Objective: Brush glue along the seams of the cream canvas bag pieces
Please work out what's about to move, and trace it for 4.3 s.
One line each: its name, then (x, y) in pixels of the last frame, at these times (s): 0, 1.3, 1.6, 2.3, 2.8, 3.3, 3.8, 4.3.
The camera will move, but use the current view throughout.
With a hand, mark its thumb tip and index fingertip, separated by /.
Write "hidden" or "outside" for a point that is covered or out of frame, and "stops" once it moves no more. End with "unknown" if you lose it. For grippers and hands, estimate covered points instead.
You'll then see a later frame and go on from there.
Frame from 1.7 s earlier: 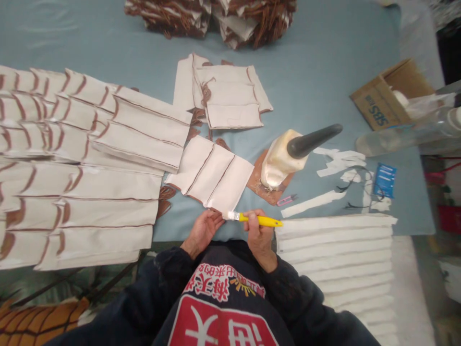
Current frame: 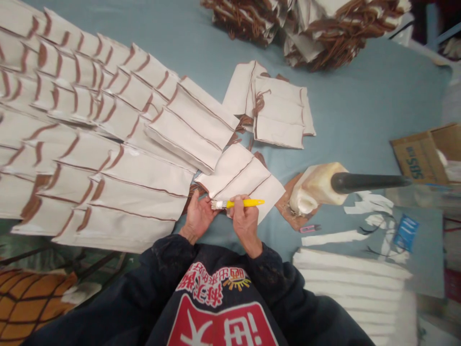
yellow-handled glue brush: (237, 204) (318, 241) (332, 255) outside outside (421, 333) (375, 298) (308, 261)
cream canvas bag piece with brown trim: (241, 181) (252, 200) (276, 206) (303, 228) (282, 227) (274, 245) (277, 253) (263, 244)
left hand: (199, 188)/(217, 192) (240, 216)/(233, 227) (264, 242)/(267, 240) (288, 274)/(304, 264) (274, 278)/(285, 262) (279, 298)/(290, 294) (286, 297)/(285, 282) (228, 228)/(230, 230)
right hand: (237, 195)/(230, 202) (327, 231)/(304, 233) (345, 249)/(307, 247) outside/(420, 333) outside/(387, 340) (430, 318)/(384, 308) (384, 287)/(351, 283) (315, 253)/(292, 253)

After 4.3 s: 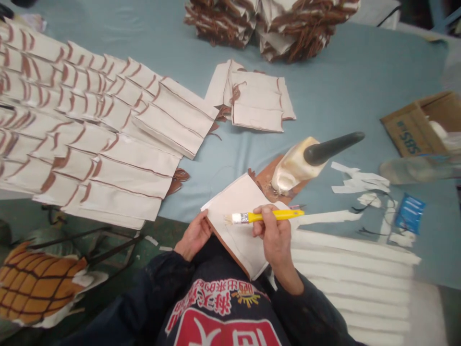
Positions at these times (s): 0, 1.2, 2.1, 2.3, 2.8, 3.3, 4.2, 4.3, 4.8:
yellow-handled glue brush: (264, 216) (203, 252) outside (253, 332) (254, 298) (265, 259) (334, 250) (340, 249) (274, 239)
cream canvas bag piece with brown trim: (243, 221) (134, 198) (151, 234) (154, 235) (110, 277) (149, 264) (161, 278) (136, 289) (106, 200)
left hand: (209, 207)/(212, 209) (172, 227)/(171, 240) (188, 250)/(201, 255) (187, 249)/(201, 254) (175, 244)/(189, 239) (177, 244)/(188, 225) (153, 212)/(169, 209) (146, 208)/(156, 209) (79, 219)/(102, 212)
right hand: (266, 205)/(254, 214) (202, 231)/(193, 238) outside (257, 324)/(241, 298) (274, 288)/(252, 273) (277, 250)/(255, 247) unknown

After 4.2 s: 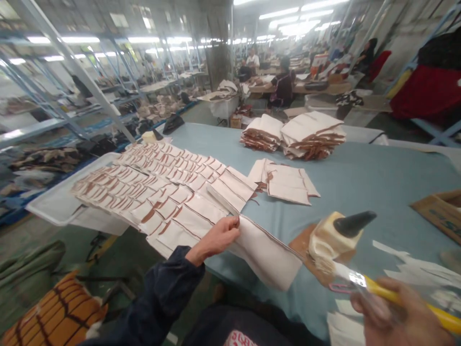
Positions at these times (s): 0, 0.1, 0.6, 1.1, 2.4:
yellow-handled glue brush: (376, 292) (382, 295) (321, 270) (266, 241) (321, 248)
cream canvas bag piece with brown trim: (265, 253) (266, 251) (209, 238) (207, 247) (190, 248)
left hand: (236, 236)/(245, 236) (235, 232)/(241, 233) (168, 240)/(180, 240) (163, 231)/(170, 230) (212, 267)/(210, 283)

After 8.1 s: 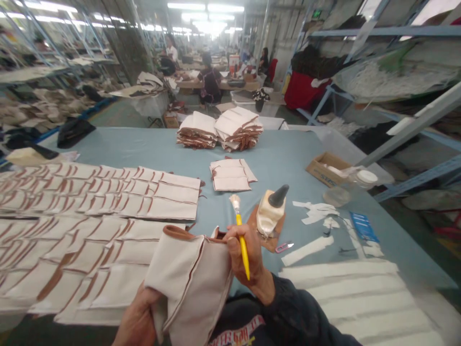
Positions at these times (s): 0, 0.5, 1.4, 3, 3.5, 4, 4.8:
yellow-handled glue brush: (241, 238) (245, 253) (299, 212) (284, 227) (281, 226) (289, 232) (286, 238)
cream canvas bag piece with brown trim: (191, 286) (223, 281) (232, 288) hidden hidden (237, 250) (237, 248)
left hand: (166, 288)/(166, 281) (180, 263)/(183, 235) (213, 265)/(212, 282) unknown
right hand: (231, 237)/(226, 240) (212, 261)/(224, 263) (301, 202)/(289, 223) (284, 219)/(276, 225) (281, 218)/(273, 226) (290, 226)/(281, 229) (285, 236)/(282, 235)

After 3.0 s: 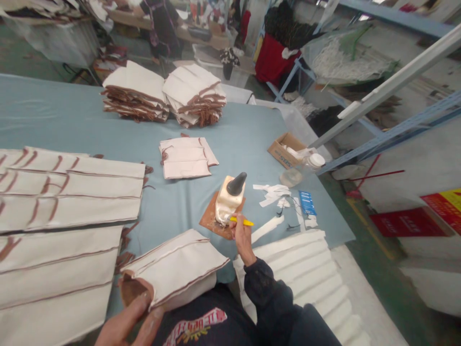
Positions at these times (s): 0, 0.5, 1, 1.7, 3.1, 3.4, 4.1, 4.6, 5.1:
yellow-handled glue brush: (239, 220) (237, 218) (244, 224) (239, 236) (192, 310) (205, 300) outside outside outside
cream canvas bag piece with brown trim: hidden hidden (176, 269) (176, 267) (135, 313) (87, 323) outside outside outside
right hand: (239, 212)/(232, 218) (236, 211)/(229, 218) (245, 218)/(237, 220) (237, 235)/(236, 232) (208, 300)/(192, 300) (230, 306)/(209, 285) unknown

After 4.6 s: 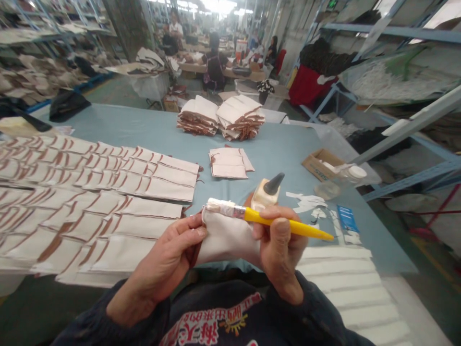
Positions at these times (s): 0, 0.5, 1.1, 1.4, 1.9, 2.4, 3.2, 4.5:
yellow-handled glue brush: (268, 219) (276, 223) (270, 221) (269, 226) (255, 223) (284, 228) (267, 233) (251, 200)
cream canvas bag piece with brown trim: (228, 238) (233, 241) (232, 225) (231, 224) (224, 220) (218, 221) (213, 222) (222, 227)
left hand: (218, 233)/(220, 221) (220, 234)/(222, 223) (222, 219)/(222, 213) (222, 217)/(221, 210) (216, 214)/(211, 213) (205, 243)/(210, 251) (207, 248)/(216, 258) (214, 222)/(212, 214)
right hand: (278, 222)/(258, 221) (284, 222)/(265, 223) (272, 224)/(259, 222) (273, 227)/(258, 225) (255, 226)/(245, 223) (292, 222)/(275, 228) (271, 216)/(260, 234) (250, 203)/(244, 197)

